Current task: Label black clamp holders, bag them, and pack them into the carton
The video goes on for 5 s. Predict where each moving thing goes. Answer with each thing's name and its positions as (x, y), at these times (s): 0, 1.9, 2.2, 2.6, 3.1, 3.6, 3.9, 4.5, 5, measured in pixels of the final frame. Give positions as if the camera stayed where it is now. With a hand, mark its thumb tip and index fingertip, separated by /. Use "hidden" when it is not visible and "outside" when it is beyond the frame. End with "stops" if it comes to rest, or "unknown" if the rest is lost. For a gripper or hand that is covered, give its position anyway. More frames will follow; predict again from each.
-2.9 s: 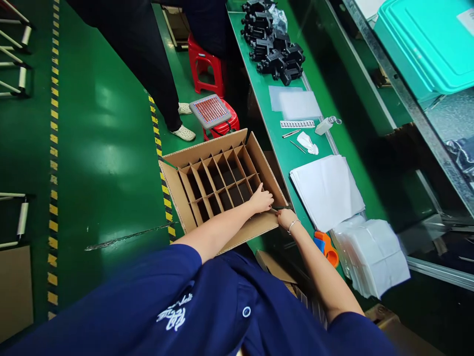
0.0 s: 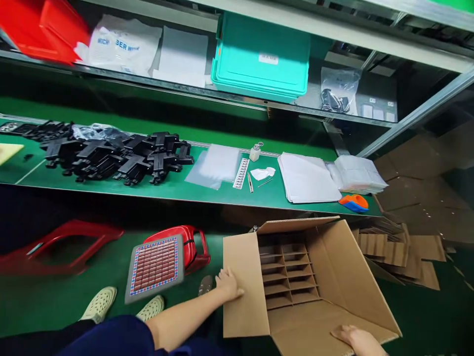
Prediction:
open cardboard carton: (300, 285) hidden hidden hidden (254, 214) stops
black clamp holder: hidden hidden hidden hidden hidden hidden hidden (63, 149) (56, 140)

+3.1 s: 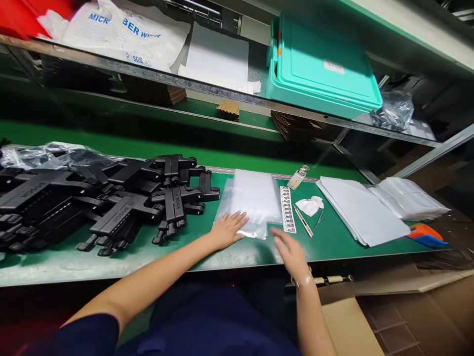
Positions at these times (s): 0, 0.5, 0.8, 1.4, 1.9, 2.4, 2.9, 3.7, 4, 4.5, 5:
black clamp holder: hidden hidden hidden outside outside (254, 220) (255, 225) (262, 225) (261, 235) (253, 225) (253, 230)
stack of clear plastic bags: (250, 201) (258, 195) stops
left hand: (241, 235)/(247, 219) (267, 220)/(270, 208) (244, 235)/(251, 229) outside outside/(7, 169) (246, 210)/(253, 210) (247, 226)/(243, 214) (251, 230)/(248, 210) (247, 243)/(253, 224) (241, 213)/(240, 208) (243, 245)/(246, 221)
right hand: (271, 241)/(267, 234) (295, 222)/(293, 215) (286, 218)/(286, 212) (219, 224)/(214, 220) (240, 224)/(235, 218) (262, 238)/(262, 214) (282, 220)/(274, 229) (271, 238)/(270, 224) (269, 244)/(270, 228) (276, 238)/(275, 221) (276, 223)/(273, 230)

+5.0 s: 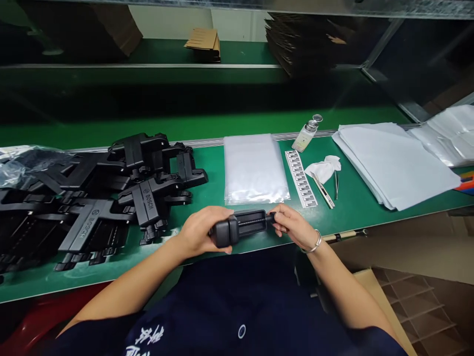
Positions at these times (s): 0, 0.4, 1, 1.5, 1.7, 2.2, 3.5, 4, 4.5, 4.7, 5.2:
black clamp holder: (243, 226) (245, 228) (242, 216) (246, 211) (240, 211) (245, 207) (255, 223) (255, 222) (239, 224) (231, 207) (237, 199)
left hand: (230, 251)/(230, 219) (231, 246)/(238, 246) (221, 214)/(222, 195) (217, 201)/(229, 194) (209, 189)/(224, 193) (217, 187)/(230, 186) (224, 224)/(235, 196) (231, 208)/(241, 215) (235, 199)/(243, 208) (227, 191)/(234, 197) (229, 190)/(222, 176)
right hand: (273, 214)/(271, 218) (270, 210)/(274, 219) (265, 213)/(265, 215) (270, 208)/(271, 215) (269, 214)/(263, 218) (266, 219)/(268, 197) (282, 235)/(278, 213) (274, 227)/(276, 218) (257, 235)/(258, 213) (303, 196)/(308, 191) (312, 207)/(313, 210)

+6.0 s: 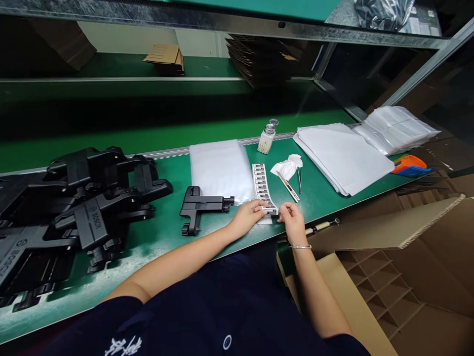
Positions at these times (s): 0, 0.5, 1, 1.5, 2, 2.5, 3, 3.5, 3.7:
black clamp holder: (202, 206) (202, 206) (205, 206) (217, 226) stops
strip of barcode labels: (262, 190) (259, 192) (274, 186) (272, 190) stops
small barcode label: (273, 212) (284, 211) (252, 218) (220, 226) stops
left hand: (269, 212)/(269, 208) (264, 213)/(267, 210) (195, 198)/(203, 189) (206, 225)/(214, 210) stops
right hand: (279, 207)/(278, 210) (291, 213)/(288, 213) (269, 212)/(268, 201) (225, 218)/(227, 224) stops

